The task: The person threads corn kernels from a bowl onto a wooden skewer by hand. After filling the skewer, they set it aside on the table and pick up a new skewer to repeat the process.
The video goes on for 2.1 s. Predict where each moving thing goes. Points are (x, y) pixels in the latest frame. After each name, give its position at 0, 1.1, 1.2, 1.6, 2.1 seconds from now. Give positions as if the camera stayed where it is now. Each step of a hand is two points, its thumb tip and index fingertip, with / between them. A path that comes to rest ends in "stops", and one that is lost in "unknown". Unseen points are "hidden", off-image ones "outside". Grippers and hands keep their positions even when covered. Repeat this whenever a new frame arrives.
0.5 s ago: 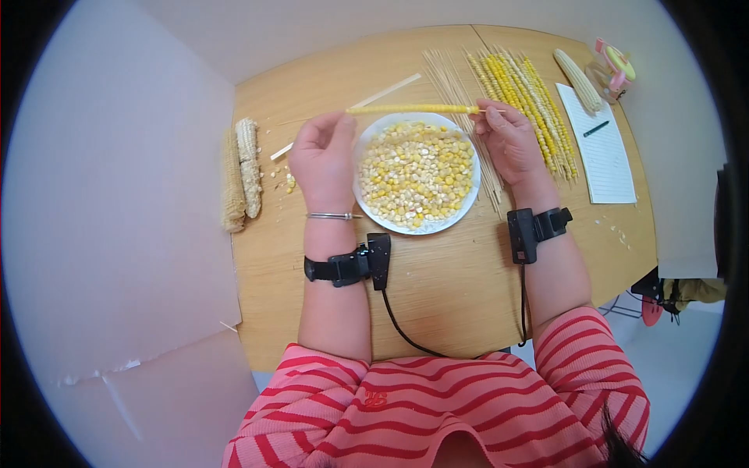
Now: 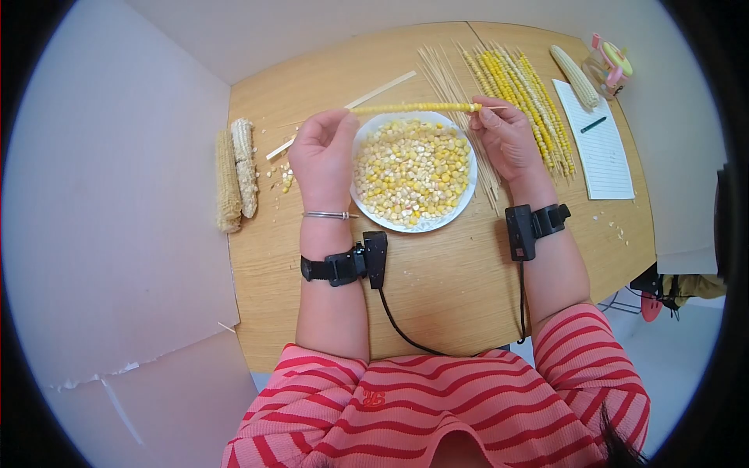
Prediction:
left hand: (350, 119)/(345, 114) (388, 157)/(385, 151) (380, 141)/(378, 135) (298, 123)/(295, 116) (291, 125)/(292, 120)
right hand: (484, 111)/(475, 99) (498, 100)/(489, 92) stops

